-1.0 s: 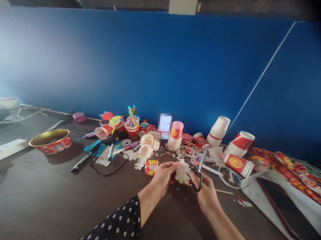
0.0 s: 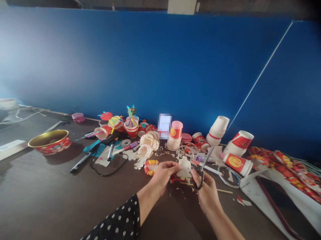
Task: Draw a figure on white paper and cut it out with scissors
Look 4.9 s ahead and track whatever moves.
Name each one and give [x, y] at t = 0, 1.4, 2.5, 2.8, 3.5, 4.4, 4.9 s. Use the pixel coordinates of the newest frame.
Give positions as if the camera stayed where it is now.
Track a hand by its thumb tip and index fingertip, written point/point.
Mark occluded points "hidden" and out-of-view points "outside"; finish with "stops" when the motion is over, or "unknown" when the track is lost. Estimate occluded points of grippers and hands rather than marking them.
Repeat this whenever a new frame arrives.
black-handled scissors: [202, 170] [202, 170] [196, 170] [195, 170] [195, 172] [187, 177] [186, 178]
white and red paper figure cutout: [184, 168] [185, 164] [181, 167] [180, 167] [181, 171] [173, 164] [173, 164]
left hand: [183, 167]/[180, 169] [188, 172]/[182, 172] [181, 164]/[179, 166] [181, 162]/[178, 166] [180, 162]/[187, 165] [176, 159]/[172, 158] [177, 160]/[174, 156]
right hand: [191, 172]/[191, 173] [191, 170]/[190, 173] [186, 175]/[185, 177] [184, 175]/[185, 179] [186, 176]/[187, 181] [182, 181]/[183, 194] [183, 183]/[184, 196]

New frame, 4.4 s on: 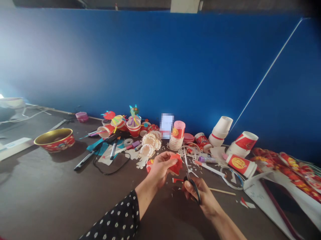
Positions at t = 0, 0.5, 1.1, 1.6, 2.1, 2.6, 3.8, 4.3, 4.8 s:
black-handled scissors: [189, 177] [188, 178] [189, 178] [189, 178] [188, 178] [189, 179] [191, 183] [189, 182] [197, 173]
white and red paper figure cutout: [176, 164] [175, 164] [176, 165] [176, 166] [175, 166] [178, 168] [184, 171] [184, 171] [184, 169]
left hand: [178, 160]/[175, 158] [179, 160]/[177, 156] [181, 161]/[178, 157] [181, 162]/[178, 158] [181, 162]/[177, 158] [182, 163]/[176, 162] [184, 164]/[177, 168] [183, 163]/[177, 168] [181, 162]/[182, 164]
right hand: [185, 181]/[185, 194] [186, 184]/[186, 197] [187, 183]/[187, 196] [186, 184]/[188, 197] [187, 184]/[188, 197] [185, 183]/[190, 197] [184, 183]/[187, 194] [183, 182]/[186, 193] [196, 173]/[190, 186]

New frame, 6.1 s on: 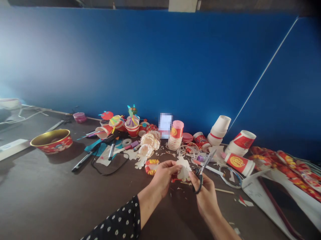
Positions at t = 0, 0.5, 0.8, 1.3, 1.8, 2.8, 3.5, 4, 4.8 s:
white and red paper figure cutout: [184, 169] [182, 168] [182, 167] [183, 168] [184, 169] [180, 172] [182, 172] [184, 168] [180, 163]
left hand: [183, 165]/[178, 168] [181, 164]/[178, 166] [182, 167]/[178, 166] [183, 168]/[178, 167] [180, 160]/[181, 166] [180, 161]/[177, 164] [182, 161]/[179, 166] [182, 163]/[180, 168] [176, 159]/[176, 164]

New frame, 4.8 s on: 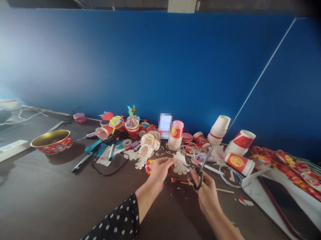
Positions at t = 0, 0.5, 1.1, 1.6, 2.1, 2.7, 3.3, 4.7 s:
black-handled scissors: [201, 169] [200, 171] [183, 179] stops
white and red paper figure cutout: [181, 163] [180, 161] [171, 149] stops
left hand: [176, 159]/[176, 164] [177, 159]/[176, 163] [169, 153]/[168, 155] stops
right hand: [190, 170]/[191, 177] [189, 172]/[190, 178] [176, 184]/[180, 198] [176, 184]/[180, 199] [176, 183]/[180, 199] [176, 182]/[181, 197] stops

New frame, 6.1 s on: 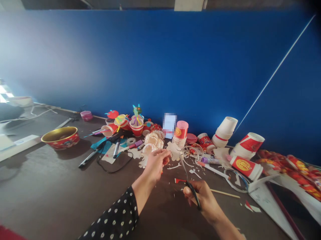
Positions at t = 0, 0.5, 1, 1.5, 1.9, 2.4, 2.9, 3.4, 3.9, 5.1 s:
black-handled scissors: [188, 179] [200, 173] stops
white and red paper figure cutout: [175, 152] [185, 166] [189, 165] stops
left hand: [171, 151]/[170, 155] [182, 165]/[180, 165] [186, 163]/[184, 169] [184, 162]/[183, 169] [184, 158]/[184, 168] [187, 169]/[184, 173] [186, 168]/[184, 172] [185, 171]/[185, 168] [186, 168]/[185, 170] [185, 171]/[186, 170]
right hand: [182, 187]/[189, 200] [188, 176]/[191, 180] [192, 175]/[191, 176] stops

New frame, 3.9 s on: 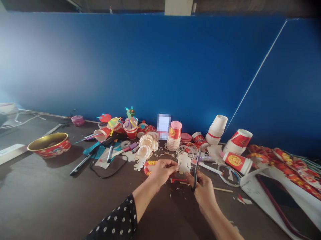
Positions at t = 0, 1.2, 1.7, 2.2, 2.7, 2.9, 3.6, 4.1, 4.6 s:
white and red paper figure cutout: [184, 163] [184, 162] [181, 161] [182, 161] [183, 164] [184, 163] [183, 164] [179, 167] [177, 167]
left hand: [180, 167]/[180, 169] [179, 170]/[180, 169] [179, 169]/[178, 174] [178, 169]/[179, 174] [179, 170]/[180, 174] [178, 168]/[179, 169] [176, 157]/[175, 164] [178, 160]/[176, 165] [177, 161]/[174, 164]

